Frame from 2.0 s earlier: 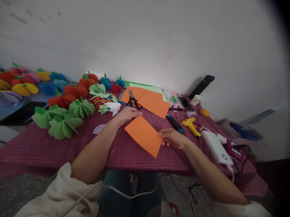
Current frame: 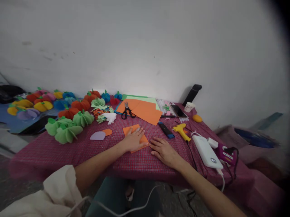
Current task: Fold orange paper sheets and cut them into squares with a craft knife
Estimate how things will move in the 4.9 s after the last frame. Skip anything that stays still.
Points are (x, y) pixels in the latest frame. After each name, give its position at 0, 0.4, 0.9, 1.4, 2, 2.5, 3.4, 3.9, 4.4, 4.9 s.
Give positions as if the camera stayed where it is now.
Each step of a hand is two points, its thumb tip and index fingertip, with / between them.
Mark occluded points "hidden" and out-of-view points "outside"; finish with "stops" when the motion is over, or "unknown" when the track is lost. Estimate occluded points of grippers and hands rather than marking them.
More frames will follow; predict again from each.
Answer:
black and blue craft knife: (166, 130) (166, 130) (166, 130) (164, 130) (170, 138) (171, 150) (167, 158) (169, 158) (170, 157) (167, 158)
left hand: (148, 144)/(147, 132) (144, 134)/(141, 125) (140, 134)/(140, 126) (143, 154)/(146, 138) (142, 142)/(144, 134) (143, 152)/(146, 138) (142, 152)/(146, 138) (142, 146)/(146, 138) (142, 143)/(146, 140) (142, 141)/(146, 138)
right hand: (152, 152)/(148, 145) (152, 153)/(148, 145) (151, 155)/(148, 145) (162, 133)/(162, 127) (172, 136)/(167, 134) (170, 158)/(168, 150) (170, 164)/(164, 151) (170, 164)/(165, 151) (171, 163)/(166, 150) (169, 164)/(163, 151)

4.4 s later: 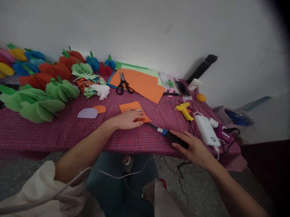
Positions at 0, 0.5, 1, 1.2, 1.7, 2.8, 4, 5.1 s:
black and blue craft knife: (171, 136) (167, 137) (169, 131) (151, 125) (160, 129) (160, 132) (162, 130) (163, 128)
left hand: (142, 123)/(147, 119) (144, 121)/(146, 118) (129, 133)/(137, 125) (132, 131)/(137, 124) (131, 119)/(135, 118) (147, 123)/(148, 112) (149, 125)/(148, 111) unknown
right hand: (175, 144)/(170, 131) (172, 144)/(167, 131) (165, 137)/(166, 132) (152, 131)/(153, 128) (160, 137)/(155, 123) (160, 137)/(158, 126) (162, 135)/(159, 124) (163, 131)/(159, 122)

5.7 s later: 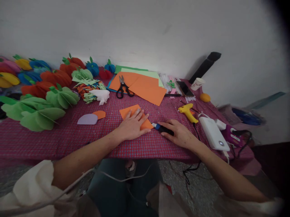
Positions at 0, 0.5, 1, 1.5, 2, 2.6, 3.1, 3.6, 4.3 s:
black and blue craft knife: (163, 129) (161, 127) (161, 126) (161, 125) (158, 123) (157, 121) (158, 124) (159, 129) (159, 125)
right hand: (163, 133)/(158, 123) (161, 131)/(156, 121) (161, 130)/(157, 121) (162, 129)/(158, 120) (158, 128)/(155, 118) (157, 125)/(154, 116) (158, 128)/(155, 118) (160, 133)/(157, 123) (159, 129)/(157, 121)

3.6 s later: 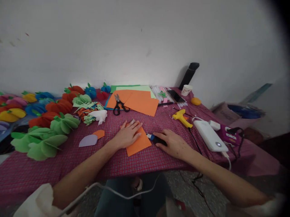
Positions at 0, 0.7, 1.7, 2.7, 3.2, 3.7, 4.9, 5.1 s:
black and blue craft knife: (156, 139) (156, 136) (154, 134) (151, 130) (151, 129) (152, 128) (153, 122) (154, 121)
left hand: (140, 134)/(143, 125) (142, 136)/(142, 125) (142, 136)/(142, 123) (142, 136)/(142, 123) (142, 137)/(142, 123) (142, 137)/(142, 123) (137, 130)/(138, 118) (128, 125)/(131, 118)
right hand: (158, 144)/(154, 134) (156, 140)/(153, 132) (154, 137)/(152, 129) (151, 134)/(148, 126) (151, 133)/(149, 125) (151, 131)/(150, 124) (153, 127)/(154, 120) (153, 124)/(154, 118)

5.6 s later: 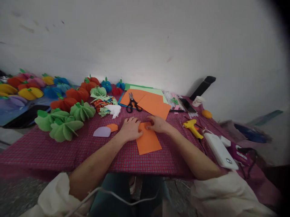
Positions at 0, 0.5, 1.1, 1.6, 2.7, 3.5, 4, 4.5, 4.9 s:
small folded orange paper: (147, 137) (147, 136) (143, 121) (132, 119) (126, 114) stops
large orange paper sheet: (154, 105) (154, 105) (154, 105) (152, 104) (164, 112) (150, 119) (154, 131) (157, 131) (154, 125)
left hand: (143, 131)/(141, 123) (140, 126)/(141, 122) (133, 114)/(133, 113) (124, 113)/(123, 106) (124, 100)/(127, 101) (143, 118)/(145, 119) unknown
right hand: (147, 126)/(147, 117) (149, 124)/(149, 123) (147, 120)/(144, 119) (155, 106)/(158, 102) (176, 95)/(174, 95) (159, 122)/(155, 123) (163, 123)/(159, 120) (164, 122)/(160, 120) (161, 124)/(158, 123)

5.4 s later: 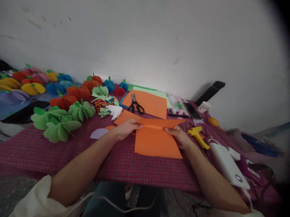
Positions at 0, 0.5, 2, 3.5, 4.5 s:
large orange paper sheet: (156, 136) (159, 140) (155, 140) (155, 140) (145, 147)
left hand: (145, 127)/(148, 129) (143, 127)/(147, 127) (139, 129)/(143, 130) (139, 129)/(143, 135) (146, 131)/(145, 137)
right hand: (165, 130)/(161, 128) (166, 132)/(162, 127) (165, 131)/(163, 127) (165, 130)/(162, 124) (151, 129)/(148, 123)

